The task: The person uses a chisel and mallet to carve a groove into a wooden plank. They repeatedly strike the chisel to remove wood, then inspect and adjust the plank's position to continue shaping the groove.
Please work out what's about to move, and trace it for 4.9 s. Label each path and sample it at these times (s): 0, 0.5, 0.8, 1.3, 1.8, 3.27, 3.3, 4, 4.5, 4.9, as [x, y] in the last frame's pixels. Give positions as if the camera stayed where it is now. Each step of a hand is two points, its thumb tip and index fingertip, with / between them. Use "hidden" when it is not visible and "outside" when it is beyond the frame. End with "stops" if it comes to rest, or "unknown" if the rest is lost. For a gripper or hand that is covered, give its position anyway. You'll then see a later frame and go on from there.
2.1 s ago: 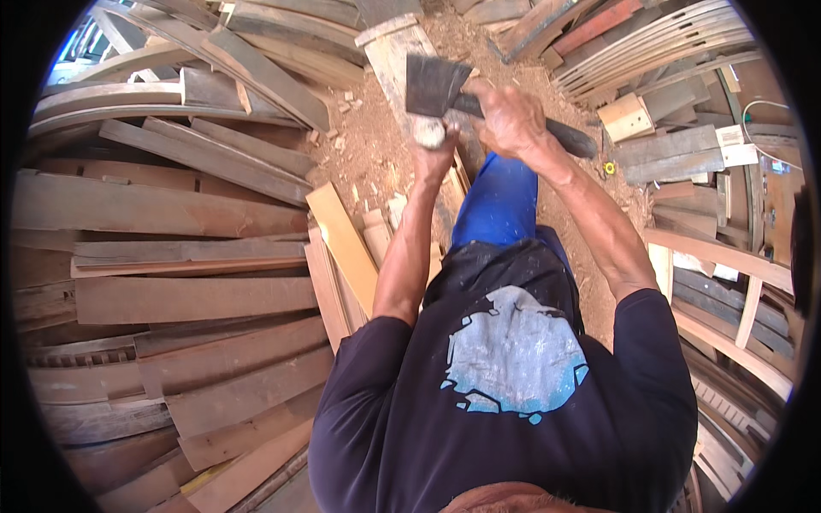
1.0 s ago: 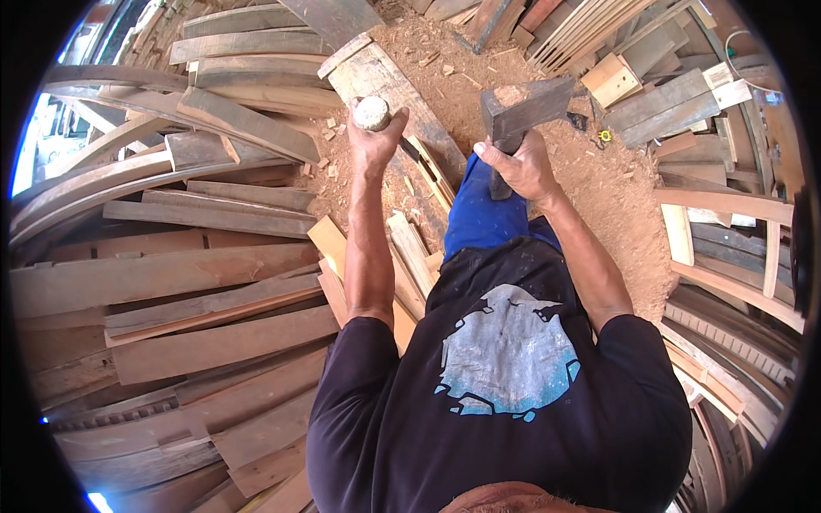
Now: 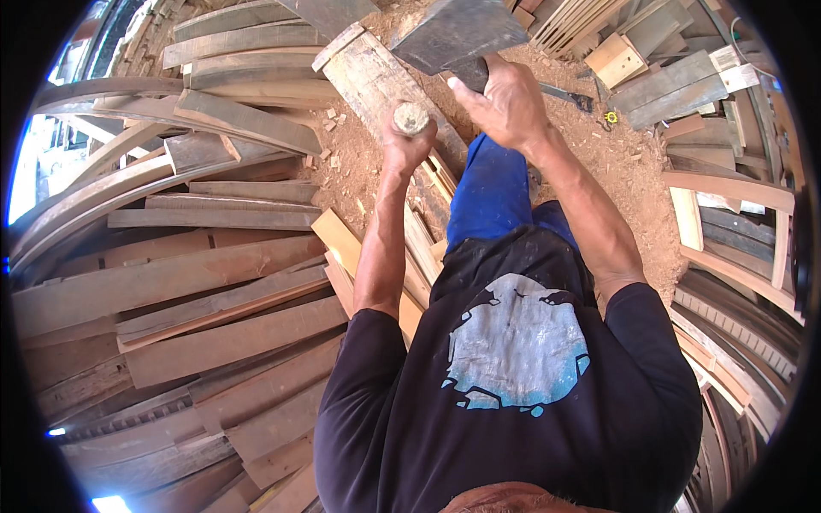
dark steel hatchet used as a mallet: [468, 54] [434, 104] [422, 68] [399, 93] [469, 38] [436, 132] [434, 140] [437, 87] [524, 47] [448, 106]
flat chisel with worn wooden handle: [410, 121] [399, 134] [399, 130] [400, 134] [397, 122] [417, 158] [418, 162] [411, 137] [401, 105] [422, 126]
left hand: [434, 121]/[424, 107] [425, 130]/[415, 119] [424, 130]/[413, 119] [426, 126]/[416, 119] [422, 118]/[412, 115] [438, 151]/[430, 140] [439, 153]/[433, 142] [433, 135]/[419, 127] [427, 100]/[412, 95] [444, 114]/[429, 99]
right hand: [453, 83]/[456, 61] [438, 119]/[438, 102] [424, 104]/[426, 81] [414, 125]/[402, 99] [433, 86]/[436, 57] [447, 145]/[438, 117] [448, 148]/[440, 122] [453, 126]/[448, 101] [478, 82]/[496, 78] [462, 121]/[465, 102]

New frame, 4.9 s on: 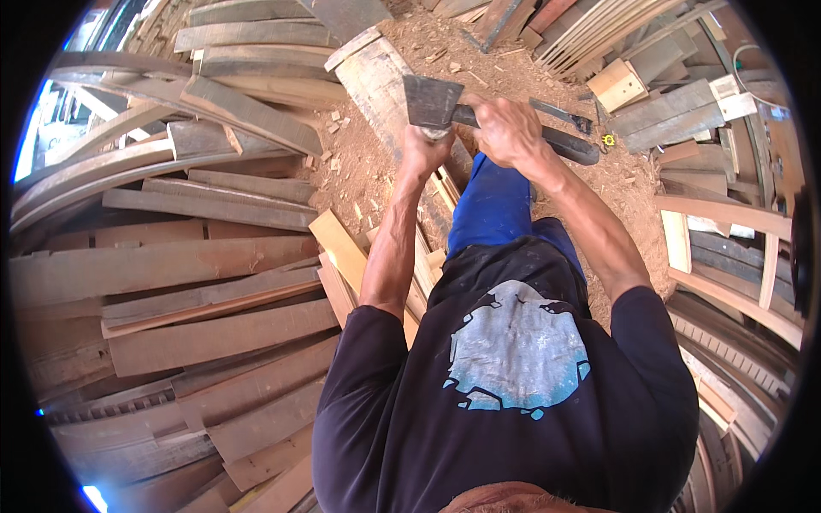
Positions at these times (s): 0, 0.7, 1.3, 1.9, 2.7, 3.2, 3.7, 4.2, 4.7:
dark steel hatchet used as a mallet: [462, 114] [437, 129] [434, 104] [468, 94] [394, 112] [426, 125] [415, 127] [430, 108] [427, 113]
flat chisel with worn wooden handle: [434, 132] [419, 150] [409, 135] [381, 134] [391, 149] [416, 155] [398, 155] [408, 143] [408, 144]
left hand: [455, 123]/[442, 107] [439, 141]/[433, 130] [435, 131]/[423, 116] [410, 123]/[399, 125] [418, 140]/[409, 138] [439, 147]/[429, 133] [425, 141]/[413, 140] [435, 138]/[429, 139] [435, 136]/[428, 138]
right hand: [474, 130]/[478, 112] [450, 139]/[446, 120] [447, 145]/[446, 123] [437, 138]/[450, 127] [408, 118]/[406, 109] [444, 126]/[435, 106] [432, 130]/[420, 111] [451, 127]/[440, 106] [445, 129]/[427, 102]

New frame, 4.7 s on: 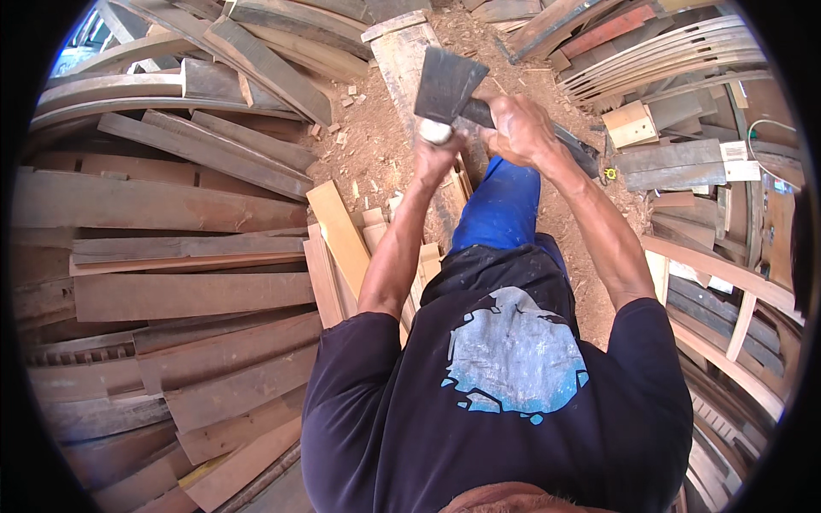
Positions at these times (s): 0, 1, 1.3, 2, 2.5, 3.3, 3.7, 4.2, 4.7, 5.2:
dark steel hatchet used as a mallet: [470, 104] [482, 122] [579, 151] [598, 191] [545, 90] [456, 70] [476, 61] [476, 65] [477, 82] [469, 77]
flat chisel with worn wooden handle: [435, 131] [444, 141] [421, 138] [453, 225] [461, 228] [439, 303] [428, 335] stops
narrow chisel with black handle: hidden hidden hidden hidden hidden hidden [458, 283] [463, 274] [459, 267] [364, 278]
left hand: [464, 129]/[457, 130] [468, 131]/[458, 122] [446, 139]/[438, 138] [475, 195]/[449, 196] [476, 205]/[464, 201] [443, 281]/[434, 280] [429, 323]/[420, 331] [455, 251]/[465, 258] [462, 265]/[462, 270] [384, 271]/[383, 273]
right hand: [484, 123]/[473, 93] [491, 144]/[492, 121] [542, 164]/[546, 147] [601, 213]/[605, 202] [547, 110]/[553, 107] [466, 87]/[462, 78] [475, 74]/[477, 66] [478, 79]/[488, 66] [473, 96]/[483, 83] [470, 93]/[479, 82]

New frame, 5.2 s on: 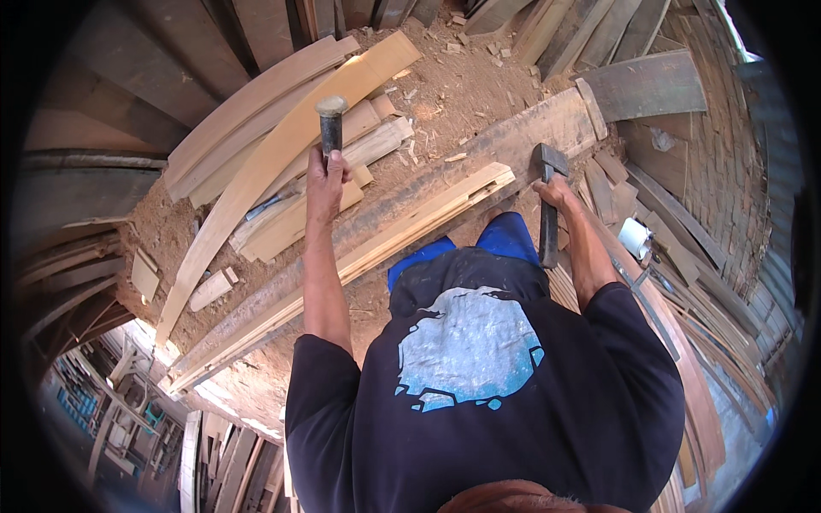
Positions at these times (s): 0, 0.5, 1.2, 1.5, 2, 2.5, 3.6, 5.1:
dark steel hatchet used as a mallet: [549, 182] [555, 154] [601, 142] [619, 141] [498, 191] [528, 163] [584, 148] [606, 117]
narrow chisel with black handle: [331, 135] [443, 211] [470, 246] [475, 235] [477, 211] [530, 193] [491, 232] [484, 234]
left hand: [343, 152]/[336, 147] [440, 181]/[425, 178] [454, 206]/[443, 218] [467, 195]/[458, 206] [477, 181]/[462, 179] [516, 165]/[512, 167] [481, 189]/[470, 193] [468, 197]/[460, 210]
right hand: [534, 185]/[545, 190] [553, 172]/[555, 170] [585, 215]/[578, 185] [594, 220]/[583, 192] [534, 187]/[513, 175] [565, 190]/[539, 171] [603, 209]/[575, 184] [620, 179]/[589, 150]

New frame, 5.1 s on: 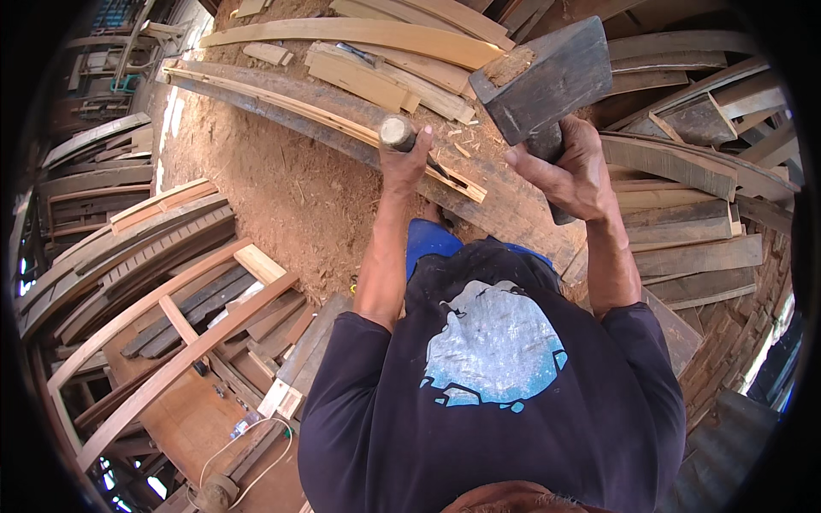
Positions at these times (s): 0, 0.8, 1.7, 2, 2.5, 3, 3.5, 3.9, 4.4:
dark steel hatchet used as a mallet: [541, 105] [493, 158] [494, 137] [512, 150] [522, 177] [530, 188] [524, 169] [499, 127] [463, 143]
narrow chisel with black handle: [405, 141] [453, 173] [418, 169] [430, 167] [378, 142] [384, 154] [379, 135] [429, 155] [422, 168]
left hand: [429, 130]/[416, 131] [469, 166]/[472, 150] [447, 165]/[437, 164] [454, 157]/[443, 159] [392, 127]/[385, 129] [368, 128]/[361, 134] [390, 115]/[388, 123] [448, 147]/[441, 137] [445, 153]/[437, 144]
right hand: [512, 153]/[514, 128] [501, 174]/[515, 170] [499, 176]/[496, 155] [508, 185]/[508, 166] [515, 210]/[518, 199] [524, 215]/[527, 205] [516, 198]/[524, 191] [491, 163]/[499, 157] [470, 164]/[468, 148]

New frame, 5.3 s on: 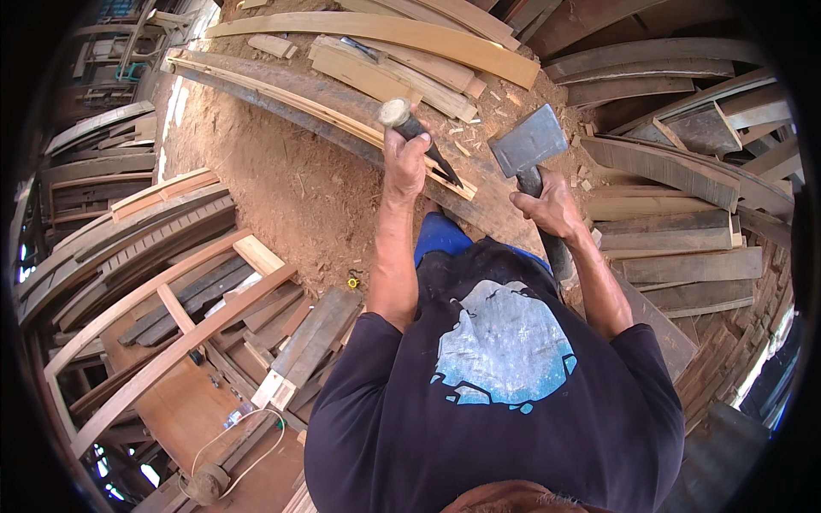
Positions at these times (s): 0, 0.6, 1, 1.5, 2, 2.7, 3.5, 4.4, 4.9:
dark steel hatchet used as a mallet: [531, 162] [532, 147] [531, 126] [462, 137] [545, 182] [534, 249] [537, 203] stops
narrow chisel with black handle: [414, 133] [411, 139] [417, 148] [439, 162] [513, 222] [498, 170] [433, 92] stops
long grooved wooden plank: [323, 112] [323, 112] [323, 112] [323, 112] [323, 112] [323, 112] [281, 97] [279, 114] [321, 140]
left hand: [427, 131]/[418, 110] [432, 128]/[424, 127] [441, 140]/[431, 136] [461, 158]/[452, 141] [519, 236]/[521, 222] [492, 232]/[520, 209] [336, 106]/[337, 120] [343, 144]/[344, 139] [377, 176]/[399, 171]
right hand: [514, 195]/[522, 192] [509, 185]/[519, 179] [502, 167]/[514, 160] [481, 164]/[478, 144] [530, 200]/[538, 203] [487, 188]/[493, 192] [449, 196]/[457, 172] [488, 212]/[502, 224] [413, 183]/[418, 198]

